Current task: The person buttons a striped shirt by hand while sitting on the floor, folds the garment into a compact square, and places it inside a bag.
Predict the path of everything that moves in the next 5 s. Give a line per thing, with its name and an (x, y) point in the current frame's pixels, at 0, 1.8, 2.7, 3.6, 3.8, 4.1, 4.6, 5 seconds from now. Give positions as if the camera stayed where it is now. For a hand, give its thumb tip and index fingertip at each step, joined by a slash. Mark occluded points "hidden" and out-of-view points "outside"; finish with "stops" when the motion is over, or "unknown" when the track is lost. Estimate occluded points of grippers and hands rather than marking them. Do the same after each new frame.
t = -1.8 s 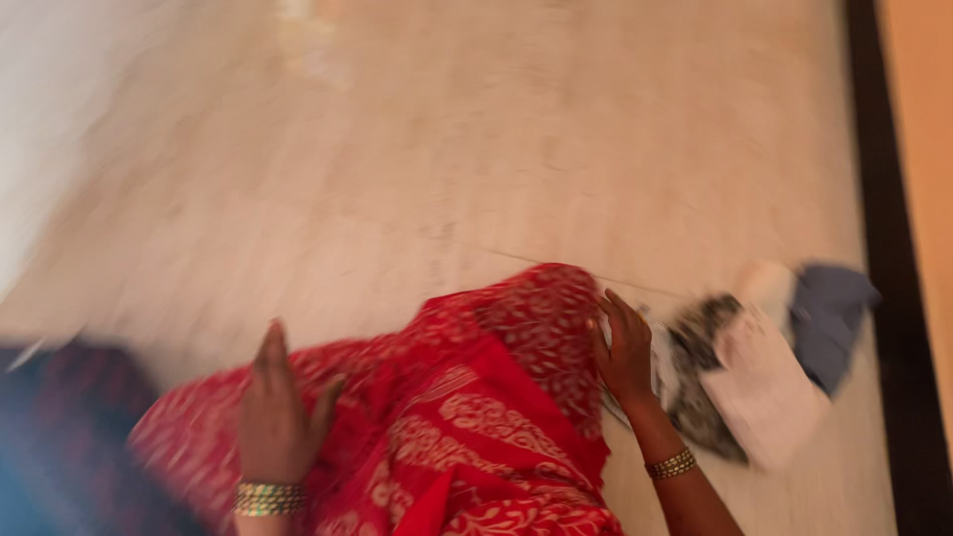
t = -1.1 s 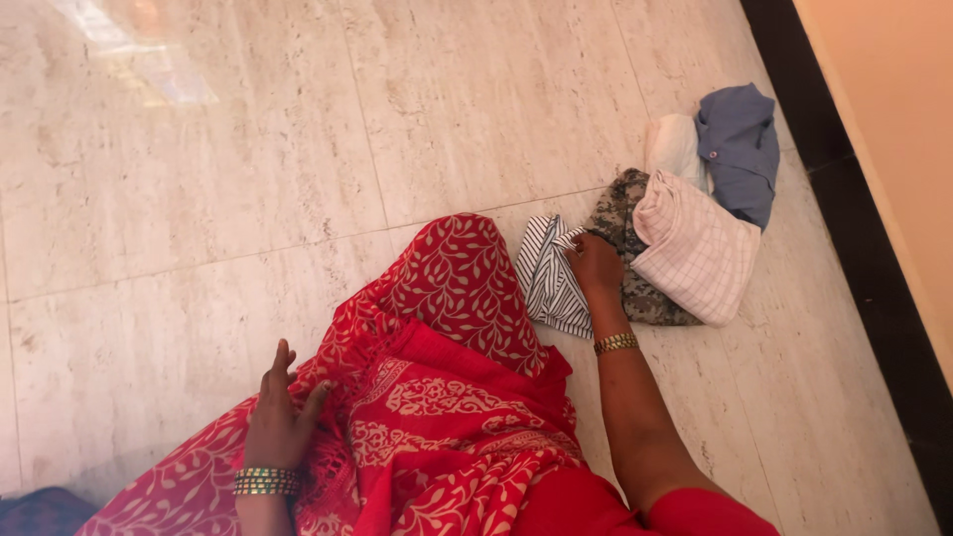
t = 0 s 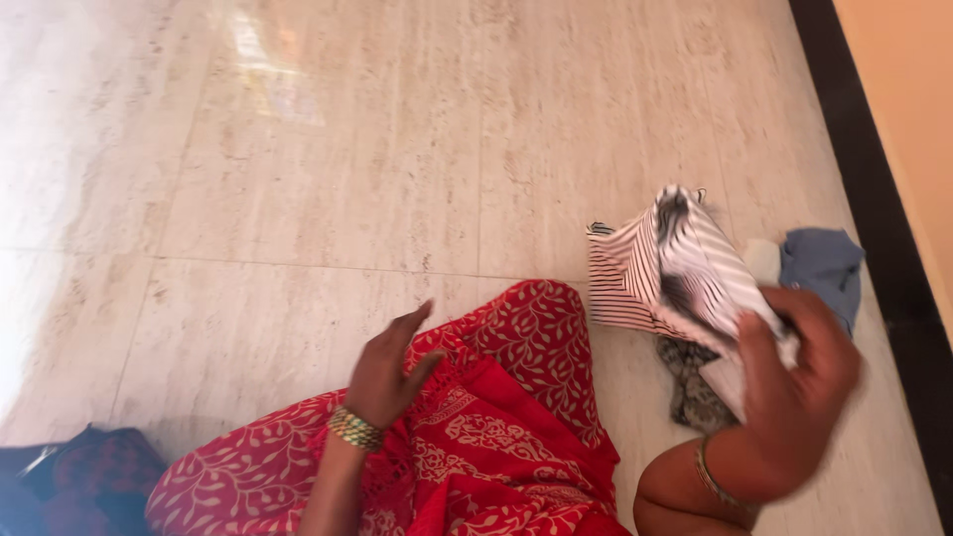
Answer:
black-and-white striped shirt: (673, 275) (324, 206) (381, 218) (371, 233) (373, 232) (364, 235) stops
left hand: (444, 352)/(428, 297) (74, 147)/outside (414, 350)/(416, 333) (421, 324)/(414, 315) (423, 325)/(416, 319) (424, 324)/(417, 322) (420, 316)/(419, 313) (418, 323)/(409, 322)
right hand: (751, 322)/(756, 311) (417, 28)/outside (448, 343)/(436, 326) (431, 323)/(428, 315) (436, 328)/(437, 320) (422, 325)/(428, 320) (427, 308)/(428, 308) (423, 317)/(419, 313)

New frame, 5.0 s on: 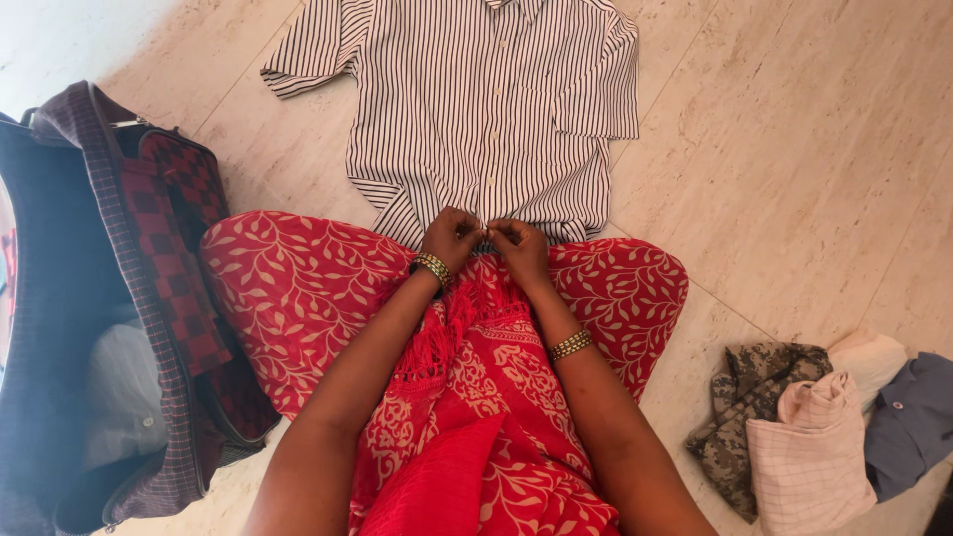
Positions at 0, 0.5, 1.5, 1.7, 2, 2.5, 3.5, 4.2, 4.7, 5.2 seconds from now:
black-and-white striped shirt: (479, 113) (478, 133) (477, 136) (476, 137) (472, 139) (472, 140) (477, 148) (474, 151) (475, 165) (477, 171)
left hand: (481, 233)/(472, 228) (490, 243)/(480, 240) (488, 227)/(484, 231) (485, 230)/(478, 225) (482, 226)/(477, 220) (474, 218)/(467, 212) (489, 217)/(475, 211) (487, 219)/(477, 214) (498, 253)/(496, 248) (489, 222)/(472, 212)
right hand: (492, 231)/(490, 224) (494, 237)/(504, 214) (497, 224)/(499, 226) (494, 226)/(500, 225) (491, 232)/(490, 224) (495, 228)/(494, 222) (494, 208)/(498, 205) (496, 221)/(495, 213) (511, 205)/(516, 202) (487, 232)/(498, 205)

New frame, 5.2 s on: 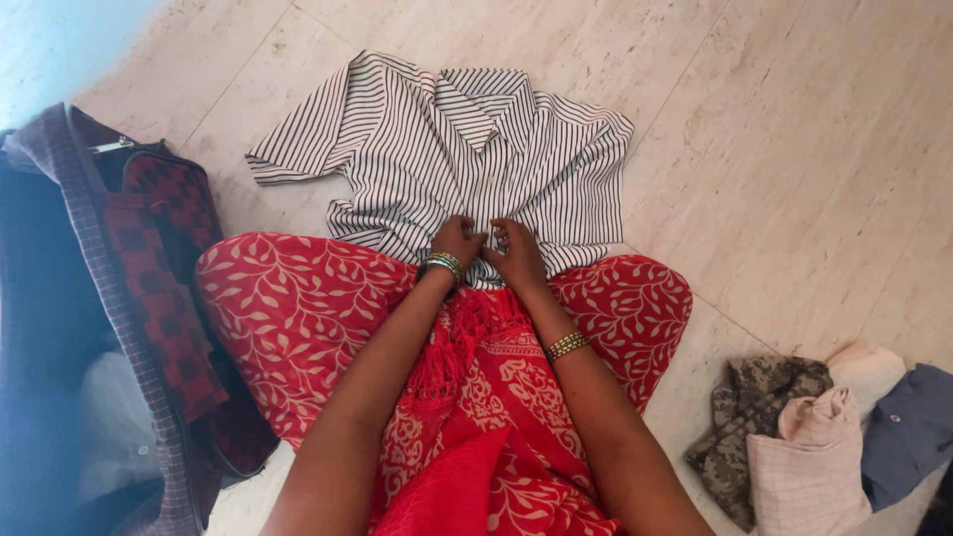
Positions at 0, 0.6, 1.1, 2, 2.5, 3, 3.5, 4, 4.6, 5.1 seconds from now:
left hand: (485, 236)/(468, 225) (489, 235)/(476, 227) (488, 237)/(476, 227) (488, 244)/(478, 241) (482, 236)/(481, 239) (480, 237)/(470, 233) (480, 233)/(479, 240) (491, 241)/(477, 245) (492, 244)/(481, 246) (496, 265)/(489, 261)
right hand: (483, 250)/(495, 222) (488, 242)/(493, 235) (491, 236)/(494, 234) (496, 250)/(497, 244) (488, 250)/(495, 225) (484, 254)/(485, 234) (482, 254)/(488, 230) (497, 243)/(496, 242) (499, 243)/(502, 241) (515, 238)/(514, 233)

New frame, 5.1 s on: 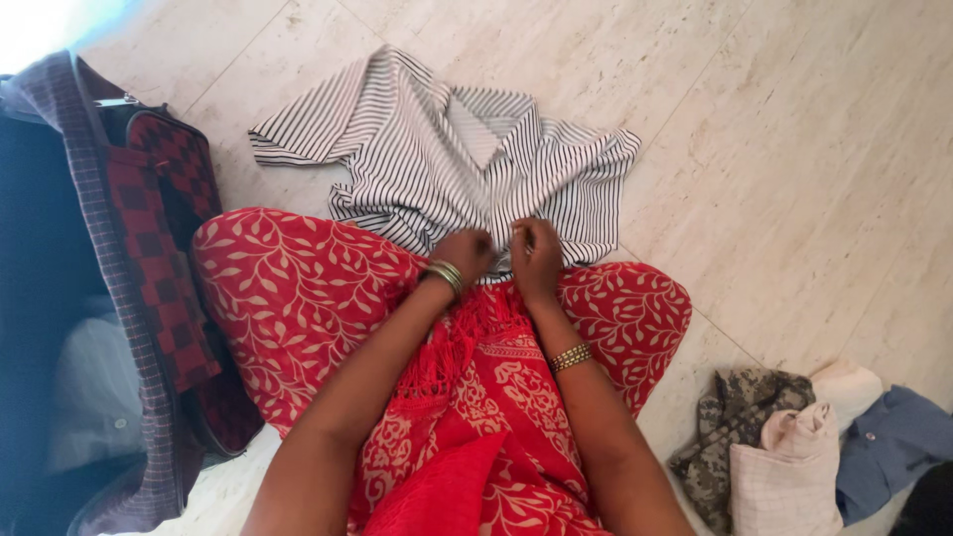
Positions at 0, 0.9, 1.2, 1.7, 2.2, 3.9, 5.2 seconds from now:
black-and-white striped shirt: (474, 185) (476, 194) (475, 192) (476, 196) (477, 193) (509, 120) (474, 136)
left hand: (493, 257)/(486, 253) (503, 240)/(489, 238) (499, 233)/(489, 235) (494, 237)/(490, 236) (502, 236)/(498, 233) outside (481, 266)/(476, 263)
right hand: (516, 232)/(515, 226) (504, 233)/(504, 226) (504, 233)/(505, 229) (507, 238)/(508, 234) (522, 223)/(522, 210) (677, 53)/(730, 3) (494, 273)/(513, 259)

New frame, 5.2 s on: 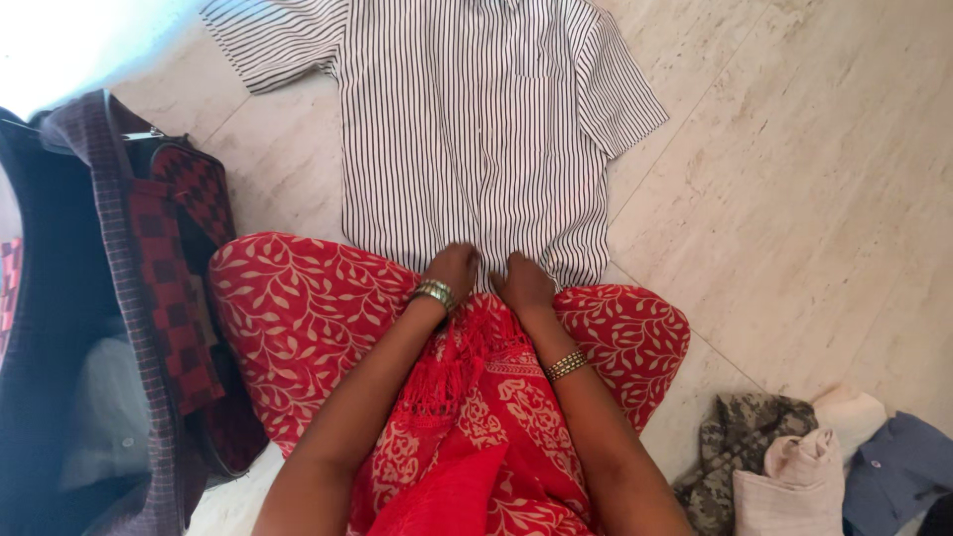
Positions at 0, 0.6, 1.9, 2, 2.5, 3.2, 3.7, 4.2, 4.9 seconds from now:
black-and-white striped shirt: (474, 134) (476, 141) (482, 135) (483, 133) (483, 138) (481, 143) (489, 146) (498, 176) (495, 170)
left hand: (478, 265)/(474, 262) (480, 232)/(481, 210) (508, 240)/(503, 235) (506, 241)/(504, 235) (502, 241)/(502, 233) (497, 241)/(490, 227) (498, 252)/(501, 219) (506, 307)/(504, 307) (493, 249)/(492, 246)
right hand: (491, 272)/(511, 259) (489, 260)/(500, 232) (514, 242)/(518, 239) (513, 242)/(515, 239) (512, 242)/(515, 240) (506, 249)/(509, 247) (546, 240)/(552, 230) (532, 255)/(538, 252) (500, 258)/(513, 243)

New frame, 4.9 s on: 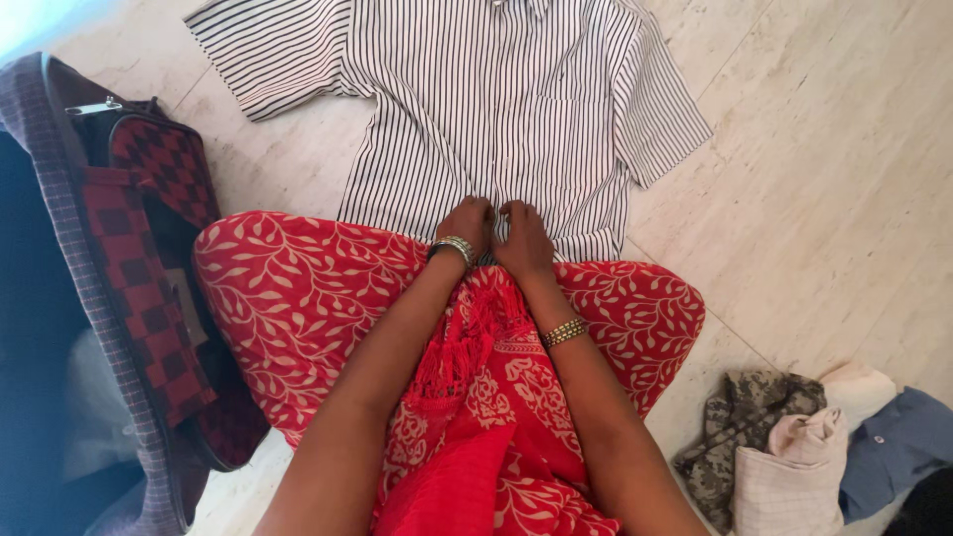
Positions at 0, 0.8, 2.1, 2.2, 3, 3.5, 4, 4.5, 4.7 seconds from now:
black-and-white striped shirt: (488, 131) (488, 133) (489, 137) (489, 137) (489, 140) (493, 152) stops
left hand: (487, 218)/(487, 215) (500, 219)/(499, 215) (496, 218)/(494, 206) (500, 217)/(492, 206) (497, 218)/(490, 205) (504, 236)/(505, 213) (498, 207)/(493, 203) stops
right hand: (495, 229)/(509, 213) (513, 223)/(516, 220) (502, 224)/(508, 214) (504, 222)/(510, 214) (507, 222)/(511, 216) (511, 217)/(516, 208) (512, 213)/(513, 208) (517, 207)/(508, 204) (506, 211)/(507, 207)

